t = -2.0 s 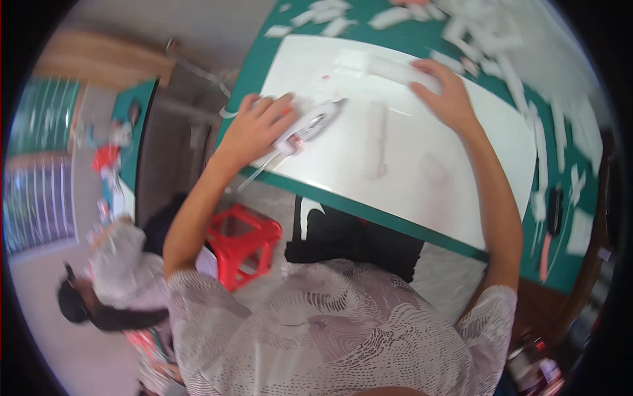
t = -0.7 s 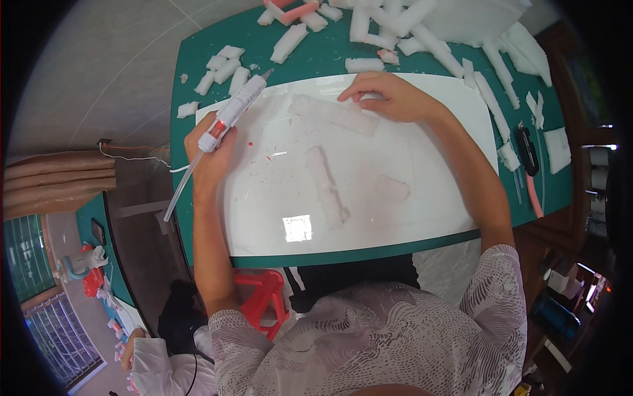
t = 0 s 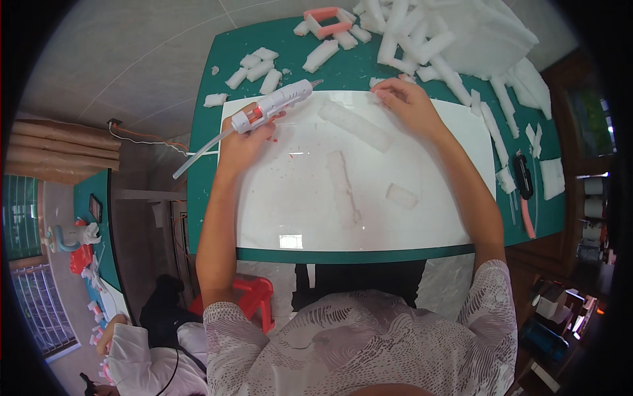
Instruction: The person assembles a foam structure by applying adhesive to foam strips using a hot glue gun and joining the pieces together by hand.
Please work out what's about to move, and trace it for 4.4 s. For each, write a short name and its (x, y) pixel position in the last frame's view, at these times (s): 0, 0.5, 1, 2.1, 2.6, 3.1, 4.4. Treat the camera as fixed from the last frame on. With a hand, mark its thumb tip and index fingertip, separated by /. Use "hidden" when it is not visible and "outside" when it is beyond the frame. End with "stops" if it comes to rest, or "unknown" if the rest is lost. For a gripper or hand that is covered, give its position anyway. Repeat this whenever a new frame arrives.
white hot glue gun: (274, 104) (287, 105) (297, 117) (295, 119) stops
tiny white foam scrap: (376, 89) (343, 90) (342, 93) stops
left hand: (270, 126)/(275, 109) (279, 128)/(286, 112) (287, 134)/(287, 125) (285, 135)/(286, 124) (288, 136)/(288, 123) stops
right hand: (378, 98)/(373, 96) (350, 87)/(345, 84) (350, 91)/(346, 88) (346, 99)/(345, 94) stops

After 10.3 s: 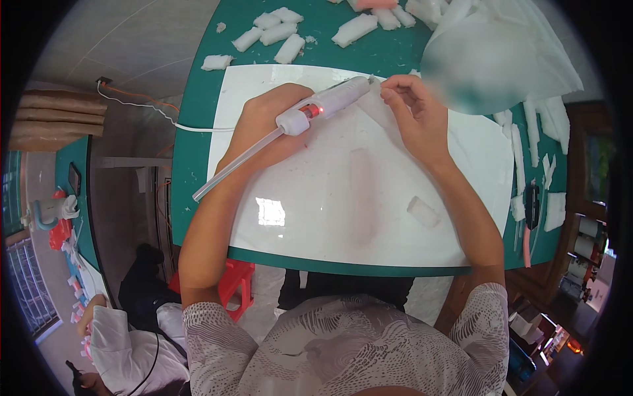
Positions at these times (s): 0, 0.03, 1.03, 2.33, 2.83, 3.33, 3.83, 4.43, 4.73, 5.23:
white hot glue gun: (324, 103) (324, 103) (321, 100) (323, 103) (325, 105) (326, 106) (329, 109) (329, 112) stops
right hand: (386, 92)/(384, 85) (386, 92)/(383, 85) (386, 91)/(383, 85) (385, 90)/(396, 84) (384, 90)/(396, 86) (385, 91)/(400, 90) (386, 90)/(404, 92) (385, 90)/(407, 95) (386, 92)/(405, 95) (387, 90)/(410, 92)

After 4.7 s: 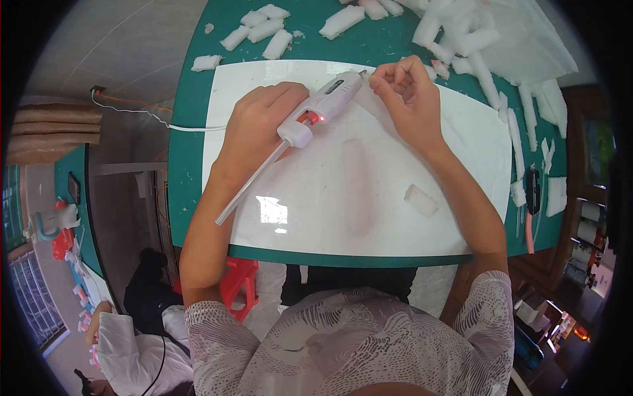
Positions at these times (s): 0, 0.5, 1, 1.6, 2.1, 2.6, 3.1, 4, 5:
white hot glue gun: (321, 106) (321, 107) (319, 108) (322, 110) (322, 113) (322, 113) (301, 86) (298, 86) (306, 87)
left hand: (296, 127)/(306, 97) (304, 120)/(304, 99) (304, 120)/(303, 99) (304, 121)/(304, 101) (304, 123)/(306, 102) (304, 124)/(306, 100) (284, 105)/(284, 80) (282, 104)/(277, 82) (286, 106)/(284, 83)
right hand: (376, 81)/(396, 83) (377, 79)/(401, 80) (380, 78)/(401, 77) (378, 75)/(401, 81) (381, 73)/(403, 80) (382, 72)/(402, 79) (380, 72)/(401, 78) (373, 81)/(387, 83) (371, 86)/(370, 75)

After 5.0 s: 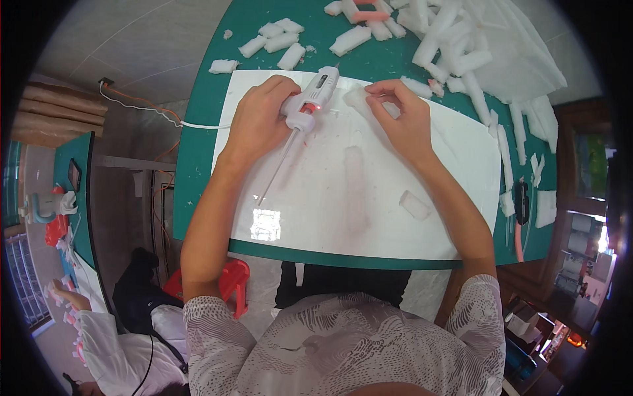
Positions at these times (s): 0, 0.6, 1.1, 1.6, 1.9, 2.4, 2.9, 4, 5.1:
white hot glue gun: (314, 98) (320, 100) (320, 101) (320, 102) (321, 97) (319, 96) (330, 110) (328, 125) (327, 125)
long white foam strip: (381, 117) (381, 117) (381, 117) (381, 117) (408, 124) (423, 133) (406, 127) stops
right hand: (372, 100)/(372, 91) (372, 99)/(371, 92) (367, 99)/(368, 91) (380, 103)/(388, 87) (400, 104)/(407, 93) (422, 143)/(428, 129) (410, 142)/(412, 125) (409, 146)/(405, 134) (410, 146)/(406, 133)

